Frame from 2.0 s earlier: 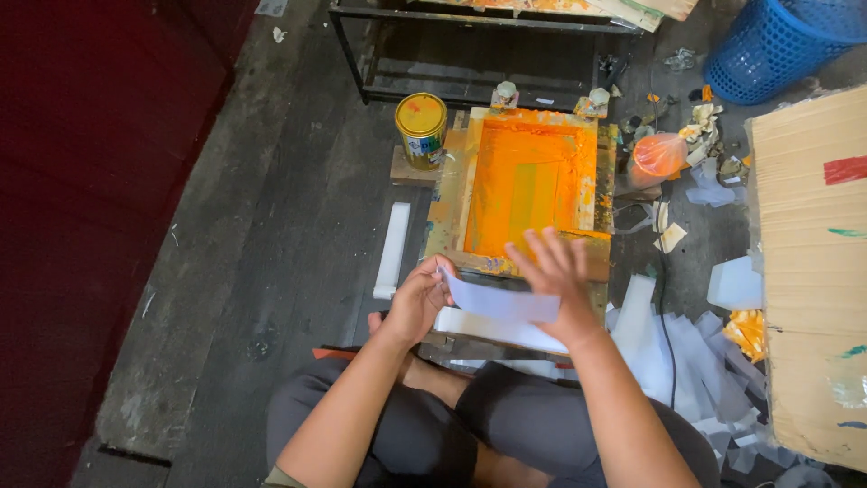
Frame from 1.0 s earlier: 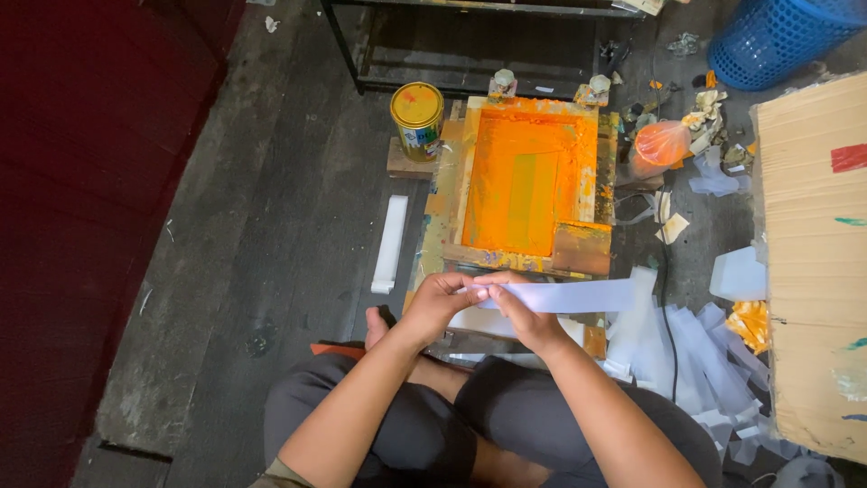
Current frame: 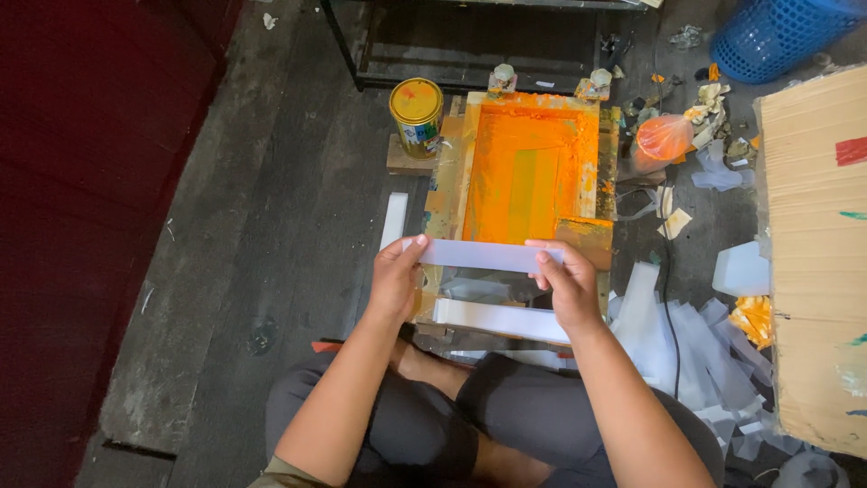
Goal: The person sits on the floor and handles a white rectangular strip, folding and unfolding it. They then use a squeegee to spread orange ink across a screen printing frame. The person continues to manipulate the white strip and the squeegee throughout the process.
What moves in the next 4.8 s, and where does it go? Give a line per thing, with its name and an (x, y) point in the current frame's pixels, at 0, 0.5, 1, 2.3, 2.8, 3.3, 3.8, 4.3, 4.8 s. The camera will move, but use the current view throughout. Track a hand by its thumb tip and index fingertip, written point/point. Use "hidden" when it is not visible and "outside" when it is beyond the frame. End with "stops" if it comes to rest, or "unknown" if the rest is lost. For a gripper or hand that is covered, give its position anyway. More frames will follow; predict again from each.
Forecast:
translucent white strip: (482, 255) (478, 249) (473, 248) (468, 252) (499, 243) (505, 239) stops
left hand: (426, 240)/(428, 239) (418, 235)/(417, 241) (415, 234)/(412, 244) (463, 253)/(466, 249) (436, 238)/(441, 237) (437, 242)/(435, 234) (432, 246)/(435, 232) (427, 250)/(436, 230) (436, 247)/(436, 226)
right hand: (543, 255)/(530, 242) (547, 250)/(537, 241) (545, 251)/(541, 238) (538, 260)/(534, 246) (574, 247)/(572, 236) (580, 243)/(577, 237) stops

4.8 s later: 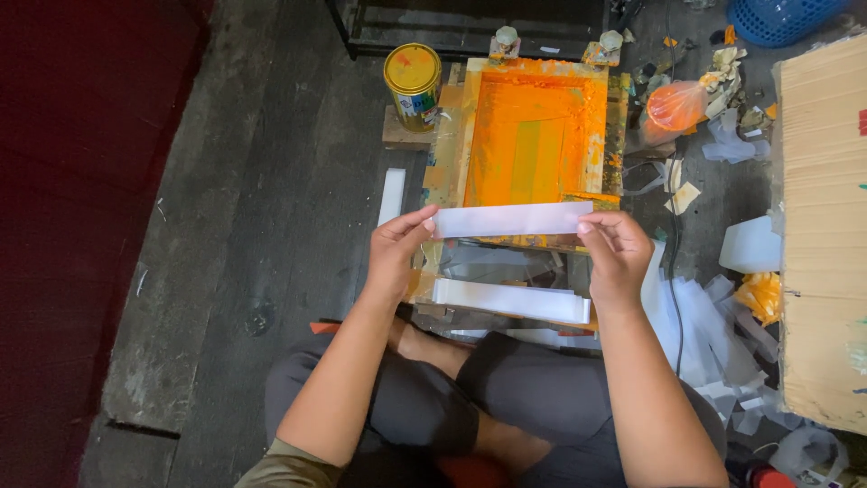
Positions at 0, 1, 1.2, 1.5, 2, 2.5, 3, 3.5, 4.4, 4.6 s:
translucent white strip: (509, 220) (519, 227) (529, 235) (550, 256) (559, 274) (558, 271) (539, 266) (503, 250) (471, 231) (470, 225)
left hand: (433, 226)/(432, 204) (443, 230)/(439, 213) (452, 237)/(449, 220) (471, 251)/(468, 234) (491, 272)/(494, 252) (490, 273)/(491, 253) (465, 244)/(461, 237) (429, 218)/(421, 231) (394, 204)/(393, 203) (378, 213)/(408, 182)
right hand: (584, 226)/(581, 220) (567, 237)/(565, 206) (547, 247)/(544, 215) (520, 261)/(512, 232) (498, 277)/(490, 247) (501, 271)/(491, 250) (509, 265)/(500, 242) (521, 259)/(513, 235) (541, 243)/(530, 223) (543, 238)/(535, 219)

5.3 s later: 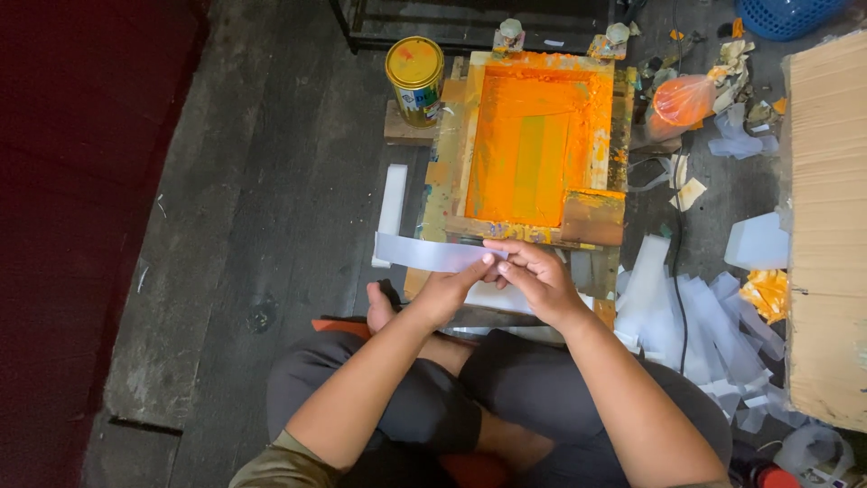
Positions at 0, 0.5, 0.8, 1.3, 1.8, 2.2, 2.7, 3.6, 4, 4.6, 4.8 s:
translucent white strip: (440, 256) (467, 234) (485, 222) (491, 219) (497, 219) (506, 214) (506, 220) (556, 299) (542, 285) (544, 274) (526, 253)
left hand: (493, 255)/(497, 270) (453, 232)/(448, 245) (431, 207)/(437, 213) (430, 215)/(429, 209) (423, 220)/(429, 213) (423, 245)/(436, 202) (431, 225)/(420, 189) (488, 273)/(482, 266) (492, 281)/(485, 278) (471, 257)/(464, 257) (448, 239)/(444, 240)
right hand: (501, 265)/(486, 243) (545, 243)/(531, 223) (563, 234)/(553, 213) (566, 229)/(560, 215) (575, 219)/(567, 219) (598, 240)/(580, 219) (576, 225)/(593, 198) (487, 299)/(480, 238) (495, 285)/(479, 240) (524, 270)/(505, 223) (545, 263)/(530, 213)

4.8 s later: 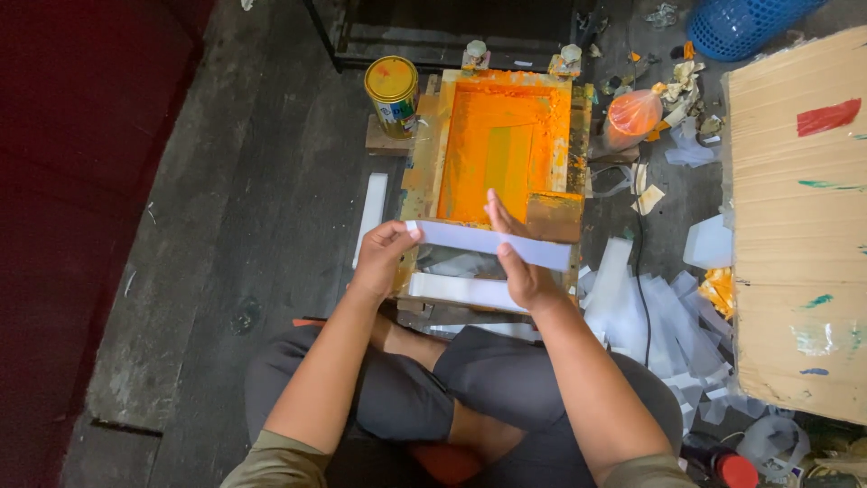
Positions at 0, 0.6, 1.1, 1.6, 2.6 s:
translucent white strip: (488, 241) (458, 211) (458, 211) (454, 212) (407, 234)
left hand: (419, 232)/(415, 232) (389, 215)/(391, 219) (389, 215)/(390, 219) (386, 216)/(397, 218) (446, 239)/(438, 229)
right hand: (501, 247)/(488, 203) (537, 221)/(526, 190) (527, 218)/(525, 209) (528, 216)/(523, 203) (475, 242)/(472, 231)

